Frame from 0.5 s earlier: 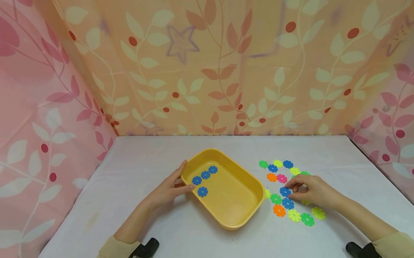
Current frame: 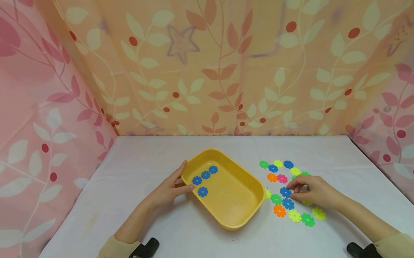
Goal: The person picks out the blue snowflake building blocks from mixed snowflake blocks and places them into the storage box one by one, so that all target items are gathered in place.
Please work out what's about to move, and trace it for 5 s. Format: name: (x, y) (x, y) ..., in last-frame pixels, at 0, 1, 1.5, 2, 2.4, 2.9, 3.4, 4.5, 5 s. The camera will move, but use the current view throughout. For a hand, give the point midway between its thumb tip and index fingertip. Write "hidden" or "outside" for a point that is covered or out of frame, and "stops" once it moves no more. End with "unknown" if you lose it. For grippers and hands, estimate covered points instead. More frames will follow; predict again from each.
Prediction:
blue snowflake block: (286, 192) (249, 168) (214, 176) (213, 185) stops
right hand: (290, 195) (253, 172) (217, 180) (214, 187) (214, 186) (213, 186) (214, 185) (279, 183) (292, 202)

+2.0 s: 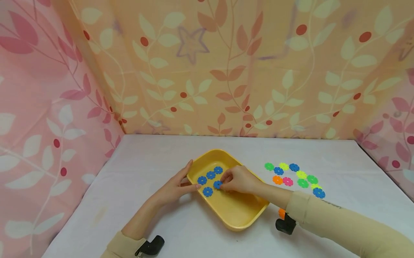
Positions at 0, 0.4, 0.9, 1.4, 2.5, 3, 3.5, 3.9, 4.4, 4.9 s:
right hand: (220, 187) (219, 186) (219, 186) (220, 186) (285, 185) (298, 205) (298, 208) (297, 209) (296, 209) (295, 206)

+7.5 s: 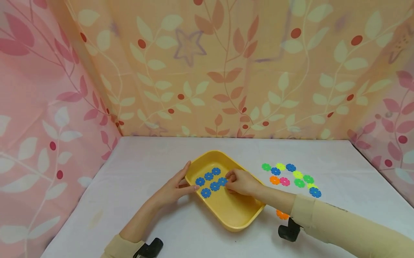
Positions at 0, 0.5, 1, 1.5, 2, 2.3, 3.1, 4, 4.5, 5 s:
blue snowflake block: (290, 168) (290, 168) (290, 168) (290, 168) (290, 167) (290, 167) (279, 164) (230, 176) (217, 202) (216, 204)
right hand: (225, 183) (245, 169) (289, 166) (295, 166) (291, 168) (292, 169) (281, 166) (233, 178) (218, 203) (218, 206)

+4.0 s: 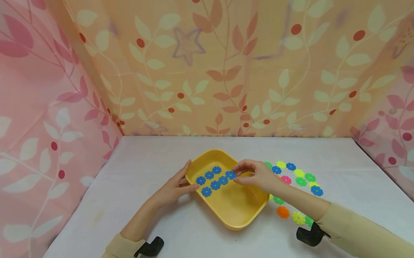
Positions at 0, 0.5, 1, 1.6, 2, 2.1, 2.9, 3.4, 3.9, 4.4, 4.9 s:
blue snowflake block: (230, 175) (217, 201) stops
right hand: (233, 177) (218, 202) (218, 205) (216, 205) (220, 198) (222, 194) (284, 171) (280, 170) stops

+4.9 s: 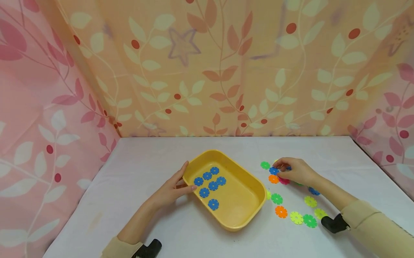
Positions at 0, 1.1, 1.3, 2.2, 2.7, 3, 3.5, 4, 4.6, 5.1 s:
blue snowflake block: (274, 171) (272, 171) (272, 171) (270, 171) (270, 171) (270, 171) (265, 165) (240, 172) (221, 196) (223, 197)
right hand: (276, 172) (277, 173) (275, 173) (272, 174) (271, 174) (272, 174) (267, 168) (242, 176) (223, 199) (223, 200)

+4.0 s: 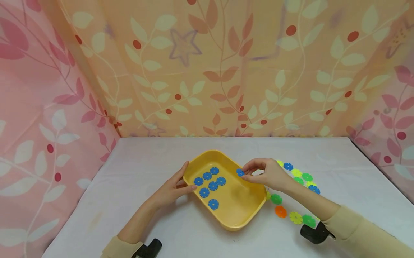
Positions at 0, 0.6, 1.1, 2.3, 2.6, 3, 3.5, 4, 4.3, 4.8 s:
blue snowflake block: (240, 172) (221, 196) stops
blue snowflake block: (314, 189) (314, 189) (314, 189) (314, 189) (314, 189) (314, 189) (314, 190) (312, 189) (311, 189) (284, 178)
right hand: (243, 176) (224, 199) (223, 199) (247, 180) (277, 175) (307, 183) (317, 192) (313, 192) (313, 192) (286, 181)

